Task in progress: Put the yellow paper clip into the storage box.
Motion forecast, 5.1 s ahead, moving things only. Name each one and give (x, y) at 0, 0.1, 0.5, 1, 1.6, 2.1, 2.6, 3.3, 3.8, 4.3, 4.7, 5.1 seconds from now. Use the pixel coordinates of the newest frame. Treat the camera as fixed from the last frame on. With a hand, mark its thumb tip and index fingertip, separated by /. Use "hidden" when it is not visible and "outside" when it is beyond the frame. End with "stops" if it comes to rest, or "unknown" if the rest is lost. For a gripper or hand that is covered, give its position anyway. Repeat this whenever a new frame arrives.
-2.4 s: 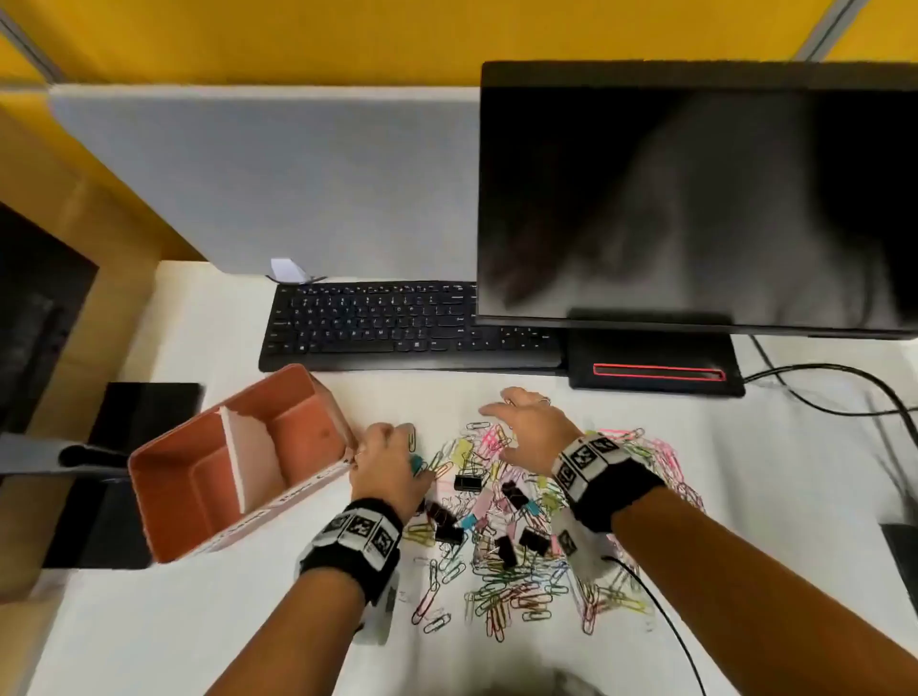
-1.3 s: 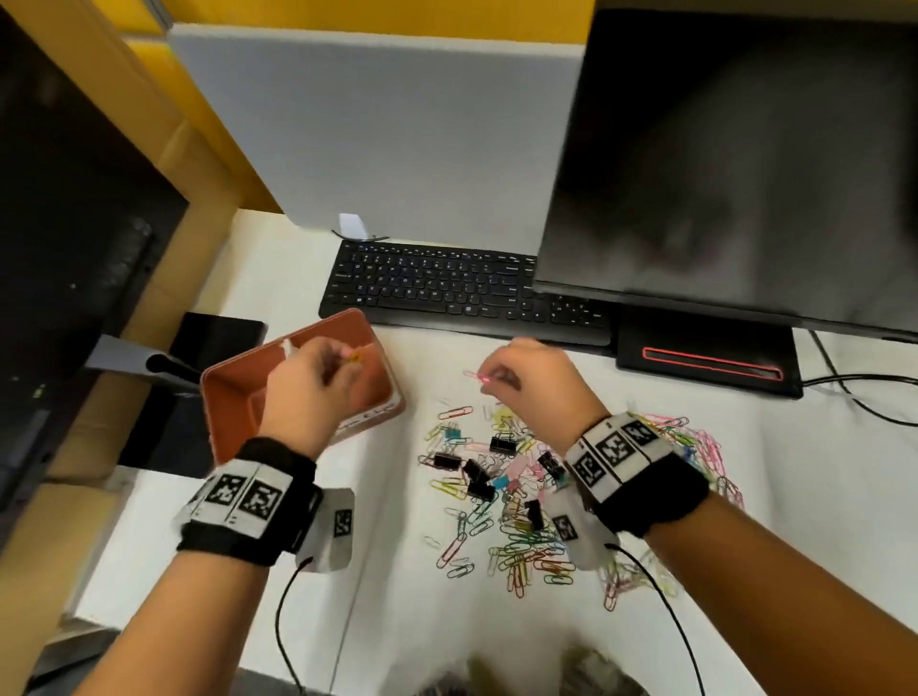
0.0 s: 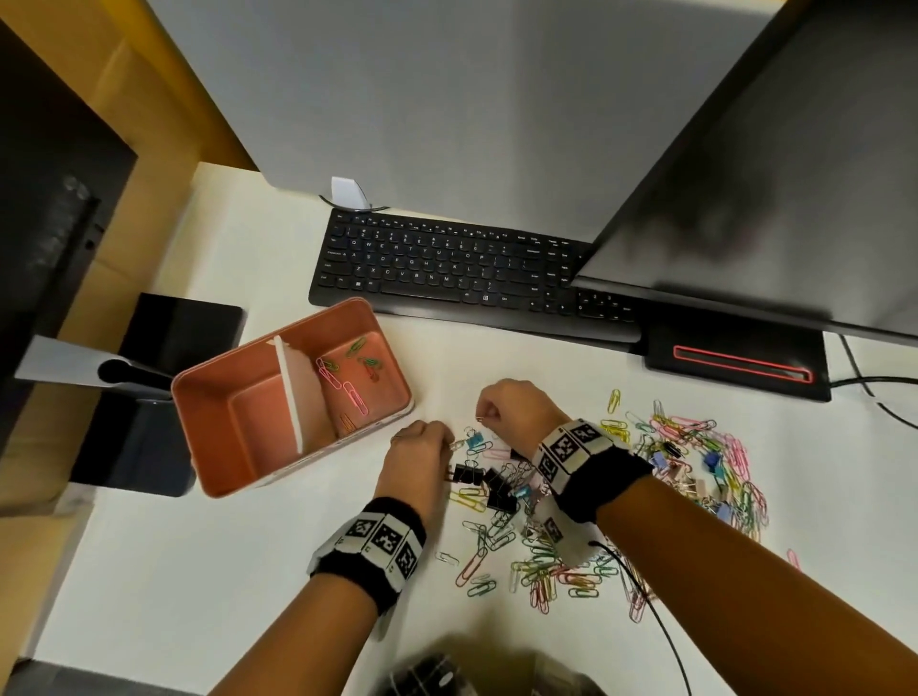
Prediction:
small teal binder clip: (475, 439) (475, 439) (475, 439) (475, 439) (475, 439) (475, 439) (475, 439) (470, 427) (455, 409) (448, 406) stops
black binder clip: (468, 475) (468, 475) (466, 479) (463, 470) (453, 465) (494, 482) stops
left hand: (437, 458)/(451, 444) (436, 452)/(448, 446) (428, 478)/(432, 458) (442, 476)/(443, 468) (429, 475)/(435, 452) (404, 439)/(409, 429) (411, 442)/(422, 421) (463, 425)/(468, 417) (461, 421)/(463, 394) (456, 526)/(466, 509) (472, 499)/(473, 495) (464, 491)/(475, 479)
right hand: (487, 413)/(479, 414) (499, 418)/(493, 420) (500, 462)/(489, 463) (505, 461)/(506, 460) (484, 451)/(477, 445) (481, 430)/(481, 429) (510, 387)/(508, 377) (547, 422)/(542, 414) (538, 443)/(533, 444) (546, 445)/(538, 448) (561, 432)/(553, 422) (563, 455)/(551, 452)

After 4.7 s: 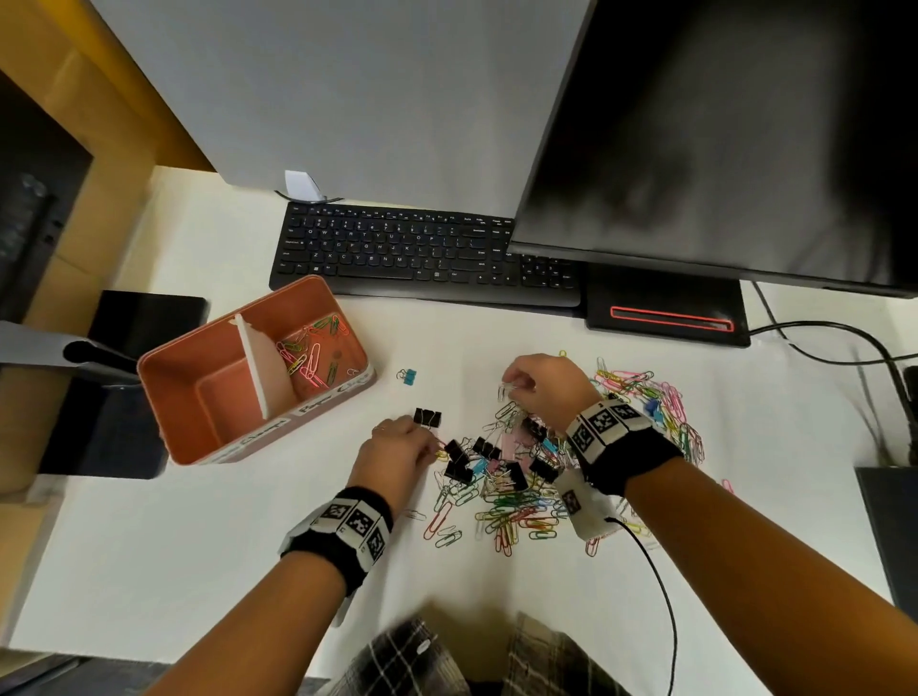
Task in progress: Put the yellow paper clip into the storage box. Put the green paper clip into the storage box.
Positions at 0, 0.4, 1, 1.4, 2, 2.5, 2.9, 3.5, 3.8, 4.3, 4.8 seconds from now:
black binder clip: hidden hidden hidden hidden hidden hidden hidden (460, 472) (450, 426) (433, 407) (433, 407)
black binder clip: hidden hidden hidden hidden hidden hidden hidden (478, 452) (491, 411) (496, 401) (496, 401)
silver paper clips: hidden hidden hidden (510, 403) (530, 392) (490, 374) (335, 324) hidden hidden hidden hidden
yellow paper clip: hidden hidden hidden (446, 442) (474, 427) (436, 400) hidden hidden hidden hidden hidden
left hand: (434, 458)/(435, 454) (427, 451)/(437, 439) (442, 447)/(462, 426) (445, 442)/(443, 441) (467, 422)/(469, 424) (426, 402)/(431, 403) (278, 339)/(273, 316) (467, 486)/(468, 465) (449, 433)/(444, 422) (458, 542)/(449, 459) (433, 488)/(441, 472)
right hand: (511, 387)/(504, 381) (516, 410)/(506, 409) (509, 412)/(508, 413) (509, 402)/(509, 401) (526, 391)/(527, 390) (488, 374)/(485, 373) (319, 334)/(324, 317) (470, 465)/(465, 443) (483, 422)/(486, 404) (486, 538)/(468, 507) (483, 529)/(456, 461)

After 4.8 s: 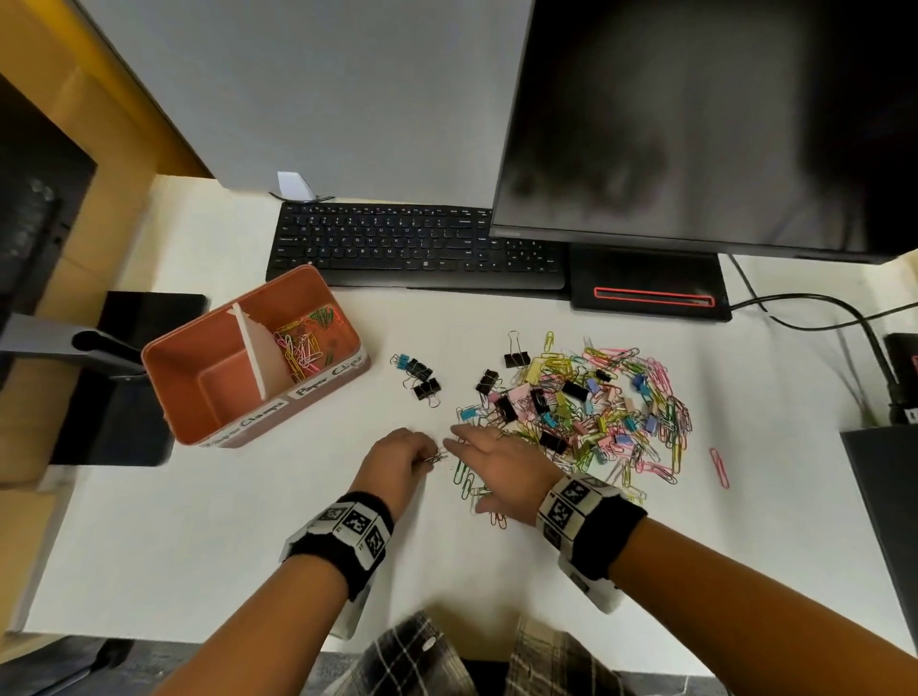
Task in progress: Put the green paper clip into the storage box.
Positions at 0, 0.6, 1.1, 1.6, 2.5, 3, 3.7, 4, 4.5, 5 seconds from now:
green paper clips: (433, 458) (431, 451) (306, 314) hidden hidden hidden hidden hidden hidden hidden
green paper clip: hidden (454, 465) (353, 360) hidden hidden hidden hidden hidden hidden hidden
bunch of mixed paper clips: hidden hidden hidden hidden hidden (429, 469) (435, 459) (445, 450) (432, 440) (470, 495)
left hand: (428, 466)/(435, 451) (421, 455)/(429, 449) (295, 328)/(294, 318) (378, 465)/(384, 443) (404, 510)/(403, 510) (410, 481)/(413, 485) (428, 455)/(431, 459) (439, 445)/(450, 425) (422, 435)/(423, 437) (460, 497)/(473, 480)
right hand: (477, 502)/(449, 439) (469, 460)/(469, 458) (370, 358)/(364, 359) (463, 457)/(451, 438) (492, 463)/(490, 462) (494, 455)/(491, 453) (487, 450)/(474, 445) (494, 451)/(485, 451) (485, 488)/(453, 483) (507, 443)/(501, 446)

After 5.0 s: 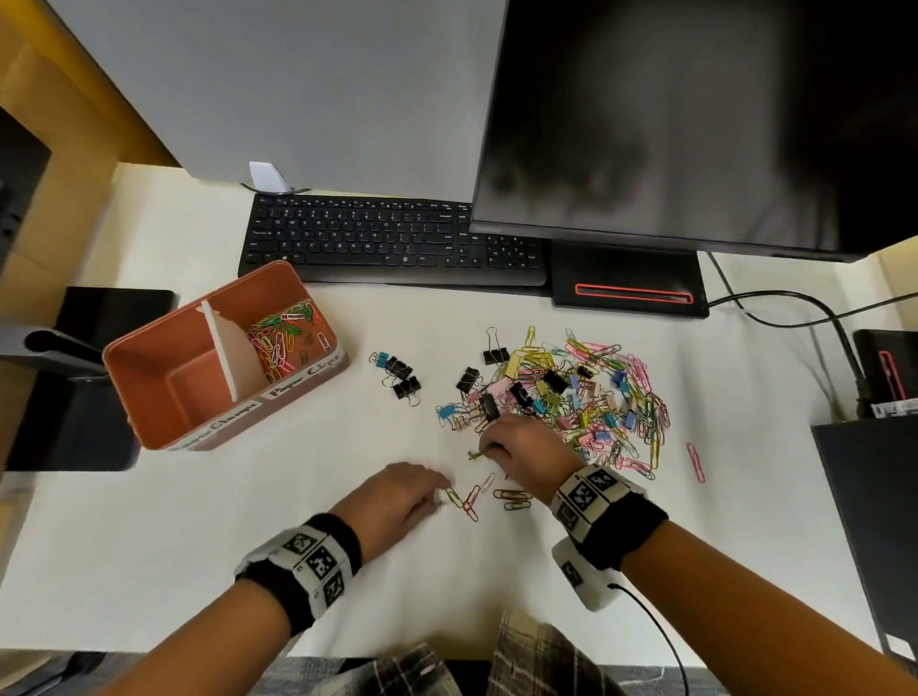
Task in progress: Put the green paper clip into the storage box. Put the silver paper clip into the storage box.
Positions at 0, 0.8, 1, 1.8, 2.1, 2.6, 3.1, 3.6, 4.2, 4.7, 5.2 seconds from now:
yellow paper clip: (475, 455) (436, 411) (322, 337) hidden hidden hidden hidden hidden hidden hidden hidden
bunch of mixed paper clips: (449, 495) (318, 352) (283, 314) hidden hidden hidden hidden hidden hidden hidden hidden
dark green paper clips: hidden hidden hidden hidden (501, 443) (494, 441) (492, 444) (478, 433) (482, 436) stops
left hand: (439, 498)/(452, 480) (364, 403)/(364, 410) (269, 326)/(267, 323) (468, 428)/(467, 400) (462, 418)/(462, 413) (436, 424)/(441, 404) (451, 408)/(452, 404) (426, 395)/(424, 399) (429, 405)/(434, 402) (437, 415)/(435, 403) (417, 406)/(429, 399)
right hand: (487, 442)/(481, 445) (446, 397)/(437, 402) (338, 330)/(329, 331) (511, 443)/(506, 408) (512, 453)/(511, 413) (497, 440)/(494, 429) (498, 437)/(495, 437) (482, 429)/(479, 426) (492, 429)/(482, 426) (492, 443)/(487, 439) (495, 435)/(484, 435)

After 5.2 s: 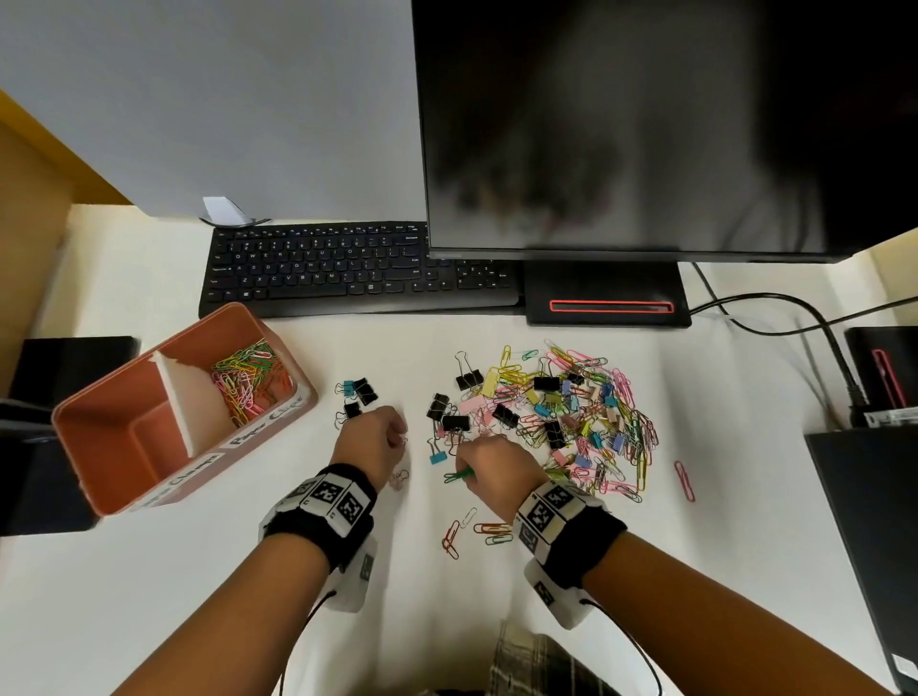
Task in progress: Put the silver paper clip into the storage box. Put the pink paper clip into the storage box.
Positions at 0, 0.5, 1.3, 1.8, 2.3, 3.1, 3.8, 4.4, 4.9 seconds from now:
dark green paper clips: (459, 475) (347, 391) hidden hidden hidden hidden hidden hidden hidden
yellow paper clips: hidden hidden hidden (505, 480) (504, 472) (504, 471) (235, 355) hidden hidden
pink and orange paper clips: hidden hidden (443, 548) (466, 523) (494, 537) (491, 504) (210, 364) hidden hidden
left hand: (390, 441)/(403, 432) (252, 371)/(256, 364) (425, 506)/(414, 483) (459, 523)/(456, 519) (484, 545)/(476, 538) (479, 496)/(487, 490) (226, 373)/(217, 368) (428, 411)/(439, 382) (424, 455)/(449, 432)
right hand: (472, 467)/(462, 466) (350, 395)/(341, 391) (497, 530)/(495, 503) (524, 522)/(517, 470) (505, 493)/(493, 452) (513, 467)/(504, 465) (243, 363)/(239, 350) (491, 379)/(492, 370) (529, 451)/(523, 413)

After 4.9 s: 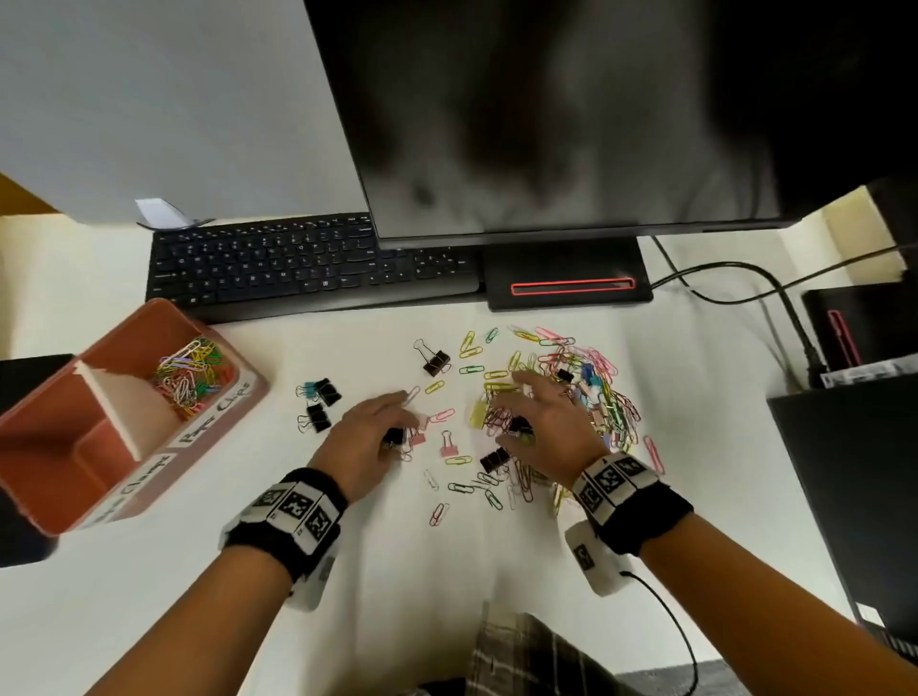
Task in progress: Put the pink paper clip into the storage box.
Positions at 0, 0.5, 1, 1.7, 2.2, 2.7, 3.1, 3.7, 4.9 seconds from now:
yellow paper clips: hidden (495, 401) (502, 399) (477, 386) (477, 386) (471, 399) (294, 369) hidden hidden
pink paper clip: hidden hidden hidden hidden hidden (438, 407) (249, 339) hidden hidden
left hand: (393, 451)/(416, 426) (451, 417)/(444, 384) (438, 404)/(437, 399) (461, 406)/(444, 382) (438, 401)/(435, 400) (432, 399)/(435, 399) (252, 360)/(246, 370) (101, 341)/(158, 350) (349, 426)/(345, 406)
right hand: (497, 438)/(490, 401) (494, 410)/(488, 390) (496, 402)/(501, 399) (479, 387)/(481, 386) (479, 389)/(471, 377) (470, 400)/(470, 397) (294, 377)/(291, 371) (276, 351)/(265, 345) (453, 401)/(451, 402)

